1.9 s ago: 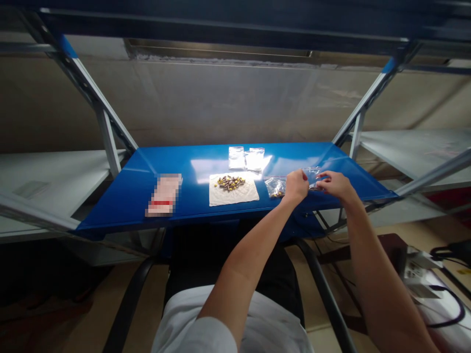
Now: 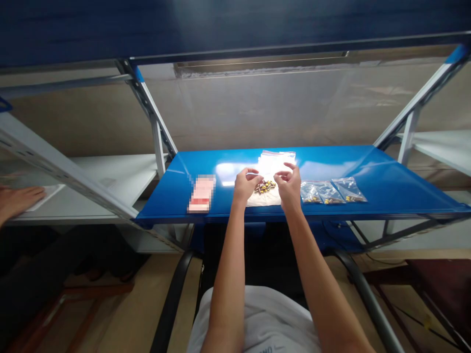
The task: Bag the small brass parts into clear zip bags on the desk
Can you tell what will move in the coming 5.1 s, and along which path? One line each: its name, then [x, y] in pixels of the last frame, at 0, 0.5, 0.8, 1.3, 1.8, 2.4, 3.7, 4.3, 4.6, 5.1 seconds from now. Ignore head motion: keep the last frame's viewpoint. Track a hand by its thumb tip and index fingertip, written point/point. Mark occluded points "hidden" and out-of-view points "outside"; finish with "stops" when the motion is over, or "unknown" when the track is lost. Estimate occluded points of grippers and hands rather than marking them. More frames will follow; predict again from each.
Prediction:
clear zip bag: [266, 182] [262, 192] [259, 192] [264, 193] [258, 194] stops
left hand: [262, 177]/[259, 174] [255, 197]/[256, 193] [248, 194]/[253, 189] [272, 196]/[270, 176] [267, 196]/[260, 180] [259, 197]/[254, 183] [264, 198]/[260, 184] [263, 199]/[254, 186] [263, 199]/[259, 189] [268, 196]/[263, 183]
right hand: [274, 174]/[282, 162] [269, 183]/[272, 181] [270, 187]/[273, 187] [266, 185]/[270, 192] [264, 187]/[263, 190] [272, 188]/[268, 189] [269, 185]/[265, 185] [271, 186]/[269, 185] [272, 183]/[271, 185] [260, 189]/[259, 190]

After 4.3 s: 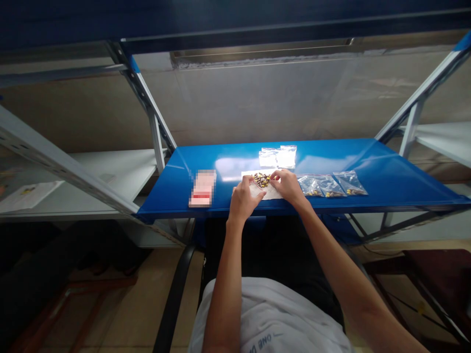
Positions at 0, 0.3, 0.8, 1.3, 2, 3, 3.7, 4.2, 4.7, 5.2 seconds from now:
left hand: [264, 193]/[255, 180] [265, 193]/[260, 183] [269, 190]/[264, 177] [268, 190]/[263, 176] [269, 191]/[266, 178] [263, 191]/[260, 174] [265, 189]/[259, 172] [264, 189]/[259, 173] [263, 190]/[258, 175] [265, 189]/[261, 178]
right hand: [272, 180]/[270, 180] [273, 177]/[272, 179] [261, 183]/[260, 184] [278, 181]/[275, 180] [264, 184]/[261, 186] [266, 182]/[263, 184] [261, 182]/[257, 186] [270, 179]/[265, 182] [268, 184]/[266, 187] [261, 184]/[260, 189]

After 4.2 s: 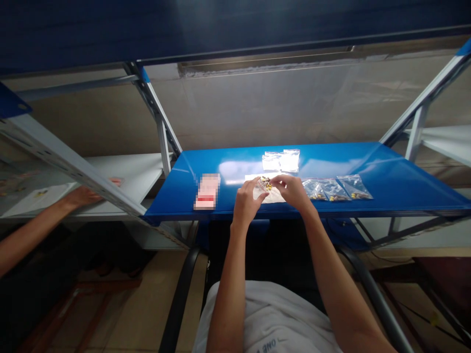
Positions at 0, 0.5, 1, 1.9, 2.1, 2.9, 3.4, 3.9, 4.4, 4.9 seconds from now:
right hand: [273, 183]/[268, 185] [272, 188]/[270, 191] [264, 188]/[263, 193] [270, 189]/[265, 189] [269, 189]/[267, 189] [263, 186]/[261, 190] [274, 186]/[271, 185] [273, 186]/[270, 186] [260, 190]/[261, 197] [260, 192]/[260, 197]

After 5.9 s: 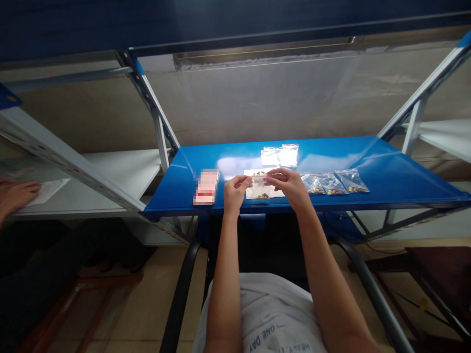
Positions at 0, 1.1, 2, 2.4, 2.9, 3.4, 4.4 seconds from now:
clear zip bag: [258, 187] [263, 189] [264, 189] [266, 189] [266, 190] [265, 192] [274, 186]
left hand: [252, 177]/[252, 178] [259, 179]/[258, 182] [259, 179]/[258, 181] [262, 181]/[261, 184] [263, 181]/[263, 184] [265, 181]/[263, 186] [268, 178]/[270, 177]
right hand: [265, 178]/[267, 176] [265, 180]/[268, 182] [268, 178]/[269, 182] [268, 179]/[271, 182] [266, 180]/[268, 187] [264, 182]/[264, 186] [275, 188]/[269, 181]

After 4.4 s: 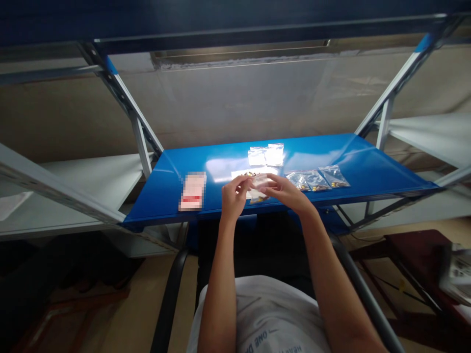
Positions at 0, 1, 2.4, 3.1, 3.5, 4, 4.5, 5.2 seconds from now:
clear zip bag: [258, 187] [352, 163] [355, 174] stops
clear zip bag: hidden hidden [275, 158] [273, 174] [256, 184] [249, 184] [247, 188] [243, 189]
left hand: [253, 179]/[256, 178] [349, 167]/[338, 154] [271, 162]/[273, 160] [268, 163]/[269, 161] [250, 186]/[252, 180] [256, 187]/[247, 169] [254, 187]/[246, 175] [248, 192]/[242, 181]
right hand: [260, 188]/[255, 182] [357, 166]/[364, 156] [278, 157]/[280, 160] [274, 164]/[276, 162] [263, 174]/[263, 175] [253, 181]/[256, 186] [254, 179]/[252, 184] [255, 184]/[251, 185]

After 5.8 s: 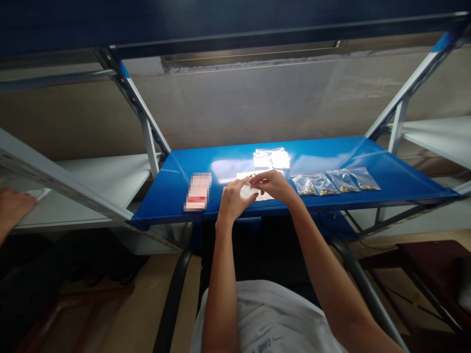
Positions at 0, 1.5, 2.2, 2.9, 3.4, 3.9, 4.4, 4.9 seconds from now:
right hand: [253, 185]/[250, 186] [258, 182]/[257, 181] [253, 179]/[253, 186] [260, 177]/[256, 178] [257, 179]/[255, 181] [257, 180]/[255, 181] [256, 179]/[255, 180] [253, 178]/[252, 179]

